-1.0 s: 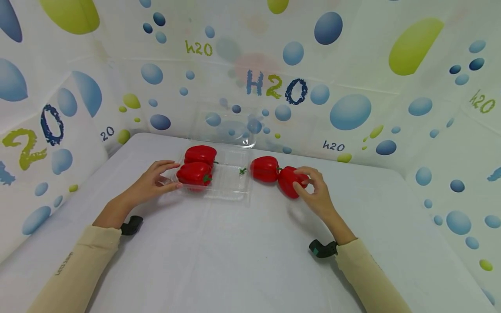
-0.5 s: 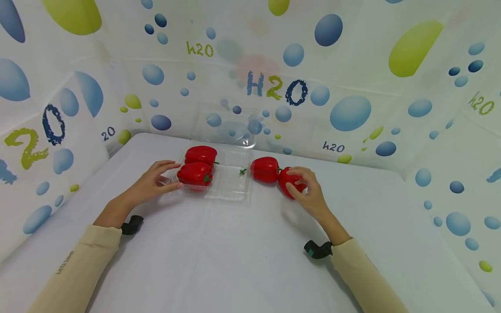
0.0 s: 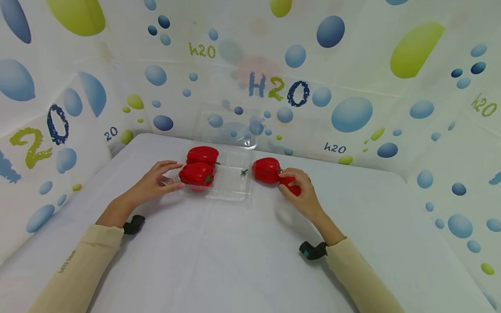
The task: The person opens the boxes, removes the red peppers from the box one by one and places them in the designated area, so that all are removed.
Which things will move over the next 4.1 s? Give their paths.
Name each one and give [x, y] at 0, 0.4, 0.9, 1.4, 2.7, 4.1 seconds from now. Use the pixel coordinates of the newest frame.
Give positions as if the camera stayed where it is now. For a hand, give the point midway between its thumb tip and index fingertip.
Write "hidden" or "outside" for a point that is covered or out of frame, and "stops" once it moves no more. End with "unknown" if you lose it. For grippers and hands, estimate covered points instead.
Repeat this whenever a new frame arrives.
right hand: [274, 181] [264, 182] [253, 183] [245, 182] [226, 184] [207, 180]

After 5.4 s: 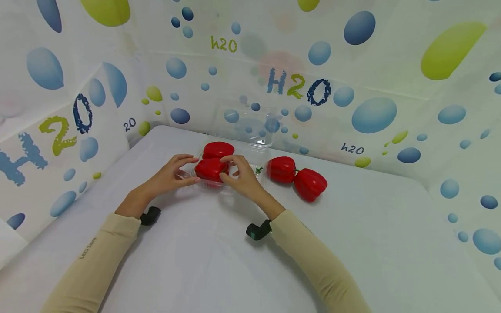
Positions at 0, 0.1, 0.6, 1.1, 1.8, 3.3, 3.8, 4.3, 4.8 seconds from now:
red bell pepper: [212, 170] [212, 170] [212, 170] [212, 170] [213, 169] [215, 168] [216, 168] [218, 167] [222, 167]

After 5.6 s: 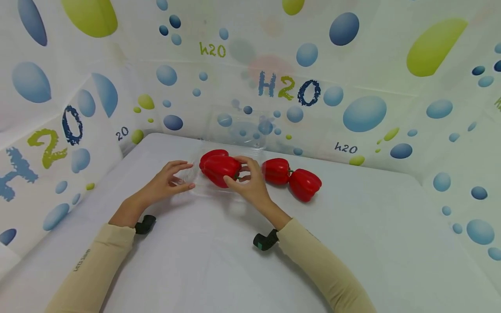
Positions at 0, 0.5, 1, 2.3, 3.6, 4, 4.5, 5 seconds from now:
red bell pepper: [223, 170] [230, 172] [236, 172] [253, 173] [268, 178] [274, 180] [280, 183] [283, 185]
right hand: [224, 169] [232, 169] [239, 170] [258, 172] [274, 177] [280, 179] [286, 182] [289, 184]

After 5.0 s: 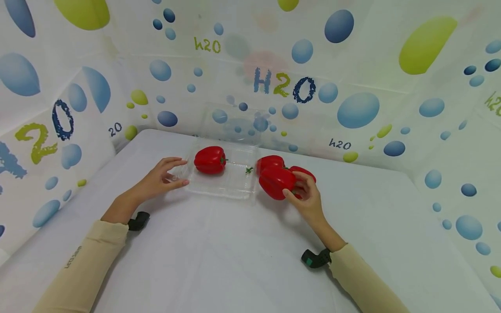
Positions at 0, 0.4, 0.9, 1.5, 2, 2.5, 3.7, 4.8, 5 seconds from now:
red bell pepper: [278, 183] [278, 183] [277, 185] [276, 187] [273, 191] stops
right hand: [283, 182] [282, 182] [280, 184] [278, 188] [275, 191] [276, 191] [279, 187] [280, 184] [280, 183]

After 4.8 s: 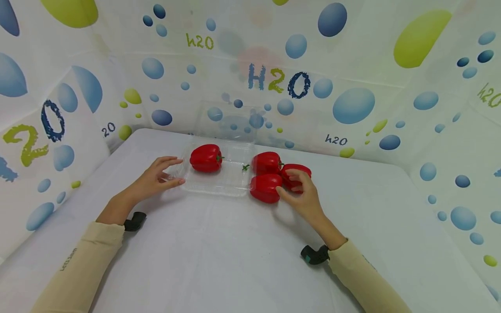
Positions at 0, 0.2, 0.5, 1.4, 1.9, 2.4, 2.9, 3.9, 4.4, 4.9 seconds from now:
right hand: [276, 181] [276, 180] [276, 179] [269, 180] [259, 182] [249, 183] [244, 185] [230, 182] [225, 180] [221, 176]

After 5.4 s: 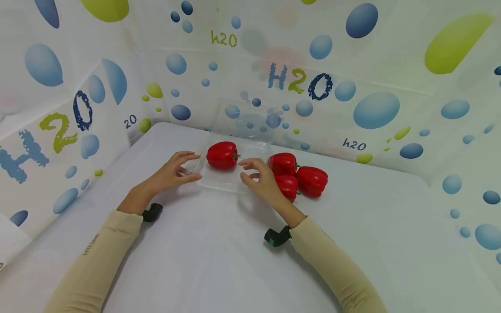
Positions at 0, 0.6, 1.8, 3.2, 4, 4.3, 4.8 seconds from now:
right hand: [234, 169] [229, 164] [225, 154] [219, 158] [221, 158] stops

